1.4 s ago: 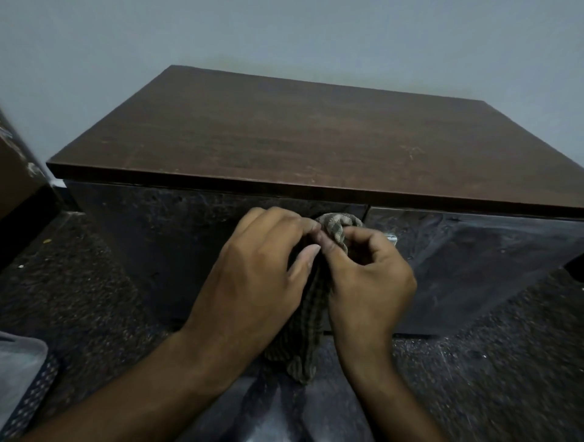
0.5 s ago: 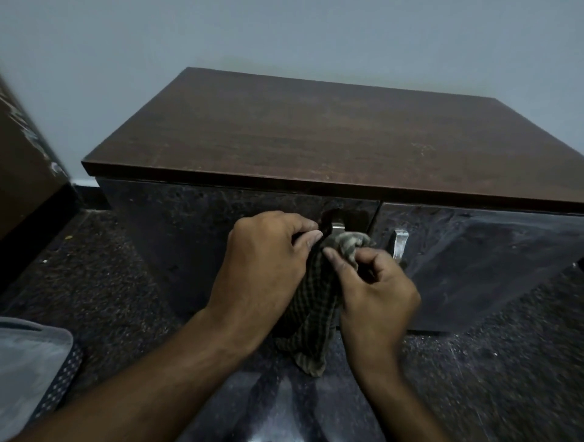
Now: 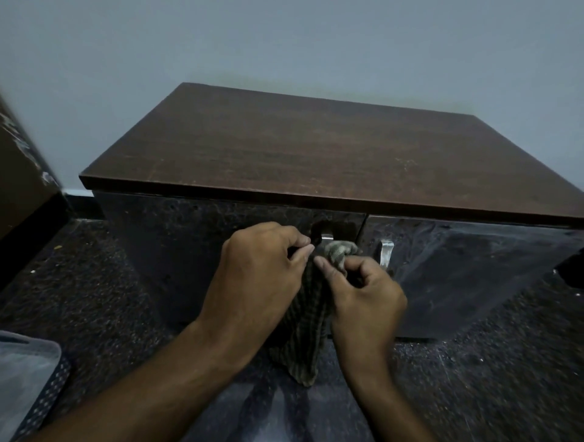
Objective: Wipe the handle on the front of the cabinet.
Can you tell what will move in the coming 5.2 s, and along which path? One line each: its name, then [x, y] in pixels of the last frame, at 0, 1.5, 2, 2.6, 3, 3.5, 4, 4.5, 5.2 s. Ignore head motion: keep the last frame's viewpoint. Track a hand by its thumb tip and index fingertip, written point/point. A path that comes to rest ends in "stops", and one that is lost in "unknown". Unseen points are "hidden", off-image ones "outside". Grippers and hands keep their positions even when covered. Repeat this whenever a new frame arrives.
checked cleaning cloth: [310, 308] [301, 323] [311, 317] [310, 316] [297, 324] [287, 321] [286, 325] [289, 331] [290, 337]
left hand: [313, 248]/[309, 242] [309, 266]/[305, 258] [308, 262]/[305, 255] [307, 258]/[305, 249] [292, 246]/[293, 234] [287, 250]/[288, 238] [290, 253]/[290, 239] [294, 256]/[301, 244] [290, 255]/[297, 241]
right hand: [320, 258]/[331, 268] [318, 277]/[324, 289] [340, 260]/[316, 268] [343, 256]/[317, 256] [314, 262]/[317, 254] [313, 248]/[313, 252] [322, 247]/[317, 264] [311, 264]/[316, 261] [315, 282]/[315, 286]

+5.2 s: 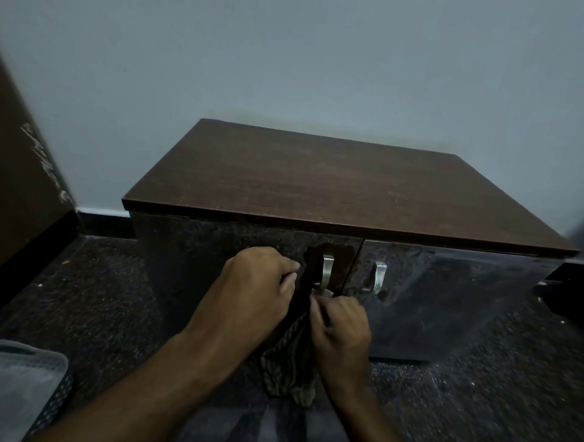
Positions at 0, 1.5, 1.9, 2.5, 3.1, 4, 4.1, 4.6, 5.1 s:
checked cleaning cloth: [292, 351] [304, 353] [308, 351] [313, 351] [308, 351] [316, 331] [313, 333] [308, 343] [322, 321]
left hand: [296, 273]/[302, 261] [312, 282]/[327, 263] [317, 284]/[327, 273] [321, 291]/[334, 268] [313, 298]/[329, 268] [292, 302]/[324, 269] [291, 297]/[321, 261] [287, 301]/[319, 286] [286, 302]/[324, 268]
right hand: [316, 299]/[315, 303] [321, 297]/[329, 271] [336, 289]/[331, 273] [342, 278]/[341, 267] [334, 299]/[335, 290] [349, 265]/[352, 253] [343, 263]/[346, 253] [319, 247]/[317, 241] [356, 250]/[357, 254]

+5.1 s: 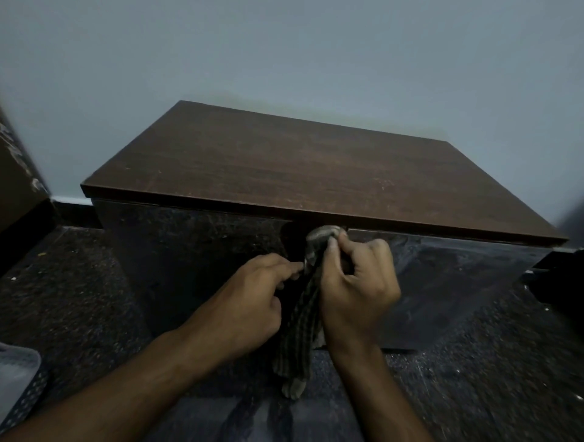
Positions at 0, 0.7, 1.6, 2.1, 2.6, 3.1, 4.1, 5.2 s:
checked cleaning cloth: [303, 314] [287, 341] [279, 315] [269, 333] [274, 348] [276, 353] [284, 332] [291, 327]
left hand: [266, 294]/[307, 259] [263, 293]/[307, 260] [226, 278]/[264, 241] [237, 277]/[274, 244] [246, 285]/[281, 254] [272, 293]/[307, 265] [261, 278]/[295, 249] [290, 275]/[286, 271]
right hand: [340, 240]/[340, 244] [318, 291]/[317, 301] [318, 231]/[317, 237] [295, 252]/[295, 247] [293, 290]/[295, 287] [300, 291]/[299, 289] [309, 259]/[314, 250] [312, 265]/[314, 262]

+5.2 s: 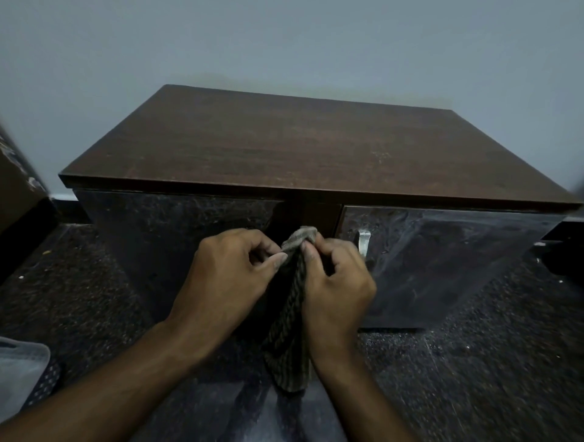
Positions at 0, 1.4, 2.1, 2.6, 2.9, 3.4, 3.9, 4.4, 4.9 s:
checked cleaning cloth: [289, 310] [294, 309] [294, 321] [293, 316] [289, 321] [288, 330] [286, 331] [295, 323] [344, 298]
left hand: [286, 257]/[281, 253] [287, 262]/[287, 246] [290, 258]/[294, 236] [283, 262]/[294, 235] [277, 266]/[293, 232] [275, 268]/[292, 232] [274, 270]/[292, 237] [278, 264]/[295, 231] [325, 260]/[341, 211]
right hand: [309, 246]/[311, 243] [320, 257]/[318, 240] [320, 272]/[319, 255] [318, 250]/[332, 226] [314, 245]/[319, 222] [305, 278]/[307, 273] [303, 276]/[307, 275] [316, 273]/[318, 262] [373, 226]/[379, 217]

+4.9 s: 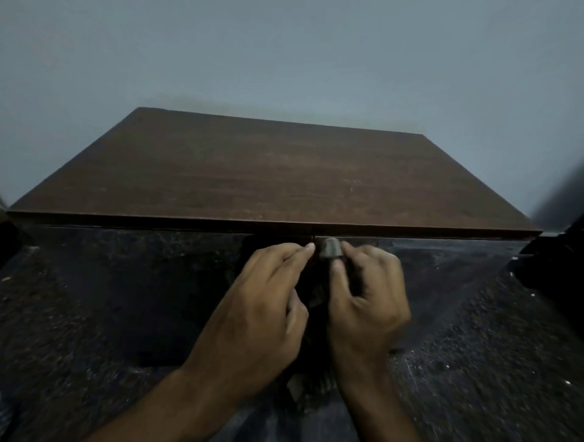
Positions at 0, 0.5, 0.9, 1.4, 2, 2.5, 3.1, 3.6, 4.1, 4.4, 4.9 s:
checked cleaning cloth: [316, 333] [325, 314] [308, 359] [299, 388] [305, 366] [326, 331] [311, 358] [325, 341] [338, 337] [334, 330] [333, 336]
left hand: [294, 294]/[310, 244] [300, 297]/[312, 248] [296, 303]/[310, 252] [310, 319]/[331, 276] [290, 316]/[304, 266] [315, 317]/[330, 261] [313, 329]/[323, 271] [310, 327]/[329, 275] [309, 330]/[328, 278] [306, 326]/[324, 275] [308, 325]/[329, 272]
right hand: [345, 257]/[350, 248] [361, 256]/[363, 253] [322, 269]/[321, 263] [310, 303]/[314, 299] [333, 266]/[333, 281] [357, 267]/[362, 259] [338, 298]/[345, 283] [344, 290]/[353, 281] [359, 264]/[358, 254] [365, 262]/[361, 250] [355, 276]/[357, 270]

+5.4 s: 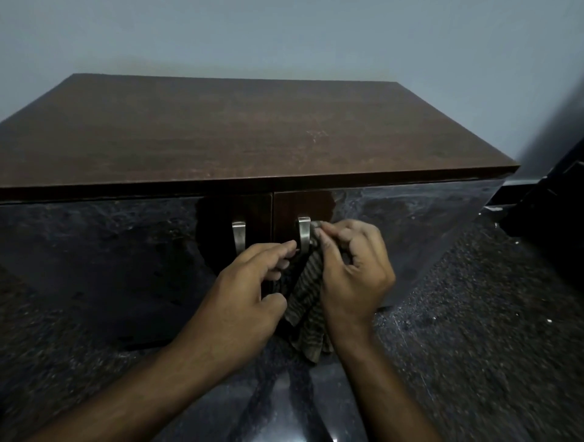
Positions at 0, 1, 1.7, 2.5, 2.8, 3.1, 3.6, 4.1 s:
checked cleaning cloth: [308, 293] [317, 273] [275, 272] [278, 279] [298, 303] [294, 302] [303, 240] [289, 237]
left hand: [279, 293]/[299, 238] [281, 295]/[298, 235] [263, 290]/[276, 229] [268, 293]/[282, 228] [277, 292]/[295, 228] [281, 296]/[299, 229] [285, 295]/[299, 228] [268, 285]/[282, 221]
right hand: [327, 233]/[331, 230] [352, 205]/[353, 207] [284, 270]/[284, 274] [292, 265]/[295, 266] [318, 257]/[321, 255] [312, 258]/[318, 249] [300, 252]/[313, 236] [300, 245]/[303, 230]

